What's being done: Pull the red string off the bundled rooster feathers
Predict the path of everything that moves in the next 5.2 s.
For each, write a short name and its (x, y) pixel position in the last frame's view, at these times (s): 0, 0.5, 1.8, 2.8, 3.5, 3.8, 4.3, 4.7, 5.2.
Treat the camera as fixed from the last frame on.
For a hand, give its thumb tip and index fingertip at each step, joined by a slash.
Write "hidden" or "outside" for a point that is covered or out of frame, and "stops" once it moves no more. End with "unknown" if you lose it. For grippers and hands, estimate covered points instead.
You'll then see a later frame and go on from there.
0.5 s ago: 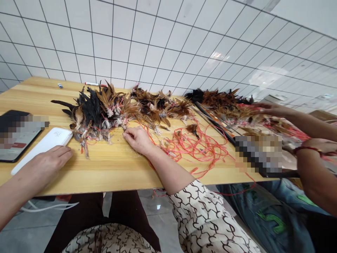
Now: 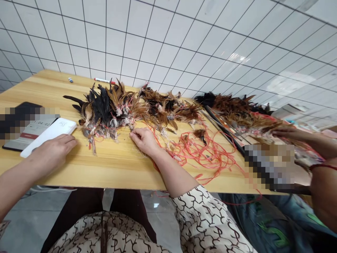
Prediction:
red plastic string: (155, 163) (155, 156) (147, 178) (154, 160) (154, 141) (160, 177) (156, 180) (151, 183) (147, 164)
small brown feather bundle: (135, 115) (135, 115) (124, 103) (126, 108) stops
heap of black and brown feather bundles: (104, 108) (102, 104) (97, 94) (100, 95) stops
left hand: (62, 146)/(77, 148) (109, 117)/(97, 117) (102, 105)/(103, 97) (116, 125)/(121, 124) (125, 119)/(127, 118) (150, 167)/(156, 154) (145, 169)/(149, 171) (149, 177)/(151, 176) (146, 146)/(142, 147)
right hand: (129, 134)/(130, 139) (138, 123)/(137, 126) (113, 108)/(114, 109) (133, 132)/(131, 132) (159, 103)/(160, 109) (118, 75)/(121, 89) (75, 51)/(81, 68) (89, 35)/(96, 70) (102, 58)/(109, 78)

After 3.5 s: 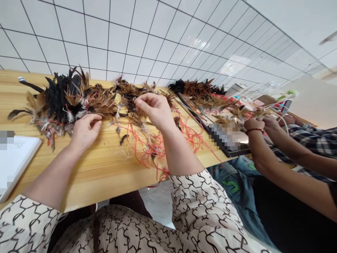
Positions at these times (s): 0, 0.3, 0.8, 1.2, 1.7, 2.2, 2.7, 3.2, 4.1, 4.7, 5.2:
red plastic string: (134, 141) (142, 181) (137, 188) (132, 197) (127, 173) (133, 169) (134, 134) (135, 155) stops
left hand: (101, 122)/(102, 119) (133, 168)/(138, 152) (129, 170)/(132, 172) (133, 179)/(135, 178) (127, 147)/(123, 149) (120, 136)/(121, 136) (113, 129)/(117, 129) (108, 123)/(108, 121) (88, 111)/(85, 110) (95, 118)/(95, 117) (99, 121)/(98, 119)
right hand: (133, 100)/(134, 106) (70, 77)/(81, 93) outside/(9, 72) outside/(34, 73) (30, 58)/(56, 84) (123, 157)/(125, 144) (158, 132)/(160, 138) (180, 110)/(179, 109) (142, 111)/(142, 110) (114, 116)/(118, 115) (117, 115)/(115, 118)

